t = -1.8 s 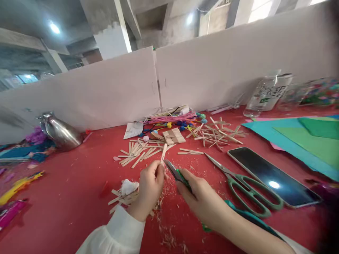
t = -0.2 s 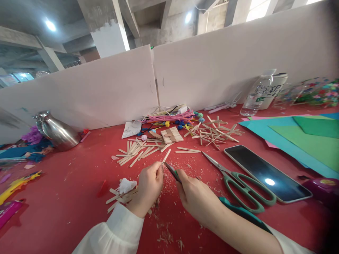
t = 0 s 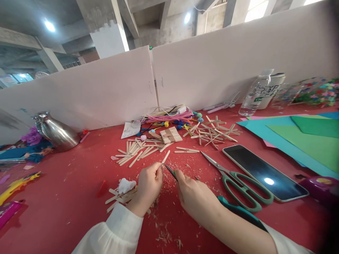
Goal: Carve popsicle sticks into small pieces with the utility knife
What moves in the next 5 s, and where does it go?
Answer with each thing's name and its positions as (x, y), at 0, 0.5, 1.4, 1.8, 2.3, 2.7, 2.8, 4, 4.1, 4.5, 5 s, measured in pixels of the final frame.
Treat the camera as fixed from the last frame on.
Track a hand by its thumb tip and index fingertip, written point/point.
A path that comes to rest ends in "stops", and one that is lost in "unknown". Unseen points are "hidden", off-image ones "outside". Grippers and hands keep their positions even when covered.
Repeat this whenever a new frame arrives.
right hand: (185, 186)/(176, 178) (185, 182)/(177, 176) (177, 182)/(175, 184) (175, 181)/(174, 188) (177, 184)/(175, 186) (176, 182)/(178, 184) (177, 182)/(179, 184) (177, 178)/(180, 183) (177, 179)/(179, 184) stops

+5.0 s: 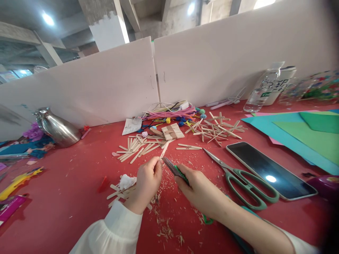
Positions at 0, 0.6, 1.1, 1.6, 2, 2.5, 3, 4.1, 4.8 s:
wooden popsicle stick: (163, 154) (163, 154) (163, 154) (166, 157) (167, 161) (164, 159) (176, 168) (164, 155) (162, 153)
green utility knife: (181, 174) (181, 173) (180, 174) (180, 176) (178, 175) (182, 167) (195, 161) (186, 163) (179, 171)
left hand: (161, 160)/(162, 167) (162, 160)/(164, 168) (162, 161)/(163, 170) (162, 163)/(162, 173) (163, 167)/(166, 175) (162, 162)/(162, 173) (177, 171)/(180, 178) (169, 164)/(170, 170) (164, 160)/(165, 169)
right hand: (178, 177)/(181, 183) (178, 175)/(181, 181) (178, 178)/(177, 181) (178, 178)/(178, 182) (194, 188)/(183, 181) (190, 176)/(185, 175) (182, 154)/(184, 155) (179, 160)/(184, 171) (178, 173)/(180, 177)

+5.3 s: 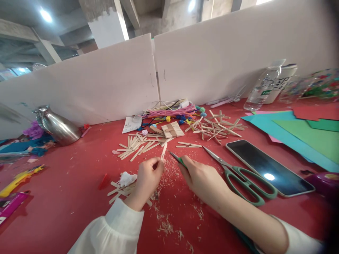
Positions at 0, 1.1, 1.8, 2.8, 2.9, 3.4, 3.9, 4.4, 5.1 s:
wooden popsicle stick: (163, 153) (163, 153) (165, 157) (163, 161) (163, 161) (161, 153) (162, 150) (164, 153) (162, 151)
green utility knife: (182, 163) (173, 167) (172, 169) (172, 170) (172, 170) (179, 165) (180, 165) (180, 168) (184, 160)
left hand: (164, 159)/(163, 171) (163, 160)/(163, 171) (162, 164)/(158, 173) (163, 168)/(158, 176) (161, 168)/(159, 176) (162, 158)/(162, 168) (162, 157)/(165, 165) (162, 158)/(164, 167) (162, 157)/(163, 163)
right hand: (180, 166)/(184, 170) (188, 175)/(178, 169) (188, 176)/(178, 169) (187, 177)/(178, 173) (188, 177)/(178, 173) (178, 167)/(179, 171) (176, 166)/(182, 175) (177, 170)/(181, 176) (177, 159)/(184, 168)

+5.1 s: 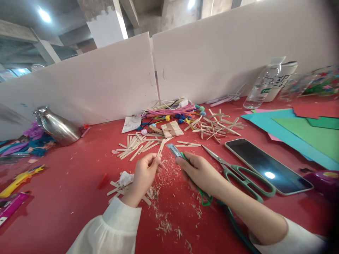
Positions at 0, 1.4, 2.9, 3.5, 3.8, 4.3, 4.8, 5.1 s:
wooden popsicle stick: (160, 150) (159, 166) (160, 167) (162, 168) (161, 168) stops
green utility knife: (183, 159) (176, 177) (175, 177) (176, 178) (179, 179) stops
left hand: (161, 156)/(162, 163) (157, 155)/(159, 156) (157, 155)/(158, 160) (157, 155)/(160, 162) (156, 156)/(160, 164) stops
right hand: (175, 158)/(182, 167) (178, 180)/(171, 174) (179, 182)/(171, 175) (178, 183)/(174, 180) (179, 183)/(175, 180) (177, 183)/(174, 175) stops

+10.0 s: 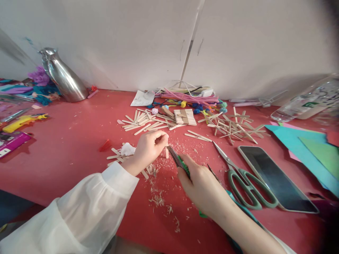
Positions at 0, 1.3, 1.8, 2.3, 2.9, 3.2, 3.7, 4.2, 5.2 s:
wooden popsicle stick: (167, 150) (167, 150) (167, 150) (167, 150) (167, 151) (168, 153) (166, 142) (181, 150) (172, 137)
green utility knife: (183, 165) (182, 166) (181, 165) (181, 165) (180, 166) (178, 164) (191, 160) (205, 149) (189, 157)
left hand: (168, 136)/(169, 145) (167, 136)/(168, 145) (167, 136)/(166, 144) (167, 136)/(167, 145) (167, 137)/(167, 144) (169, 139)/(169, 147) (164, 129)/(164, 136) (175, 152)/(174, 151) (167, 142)/(169, 147)
right hand: (182, 168)/(176, 161) (181, 169)/(177, 163) (181, 170)/(178, 165) (180, 169)/(177, 164) (181, 171)/(177, 162) (181, 173)/(177, 164) (183, 160)/(181, 157) (191, 143)/(193, 141) (182, 157)/(188, 166)

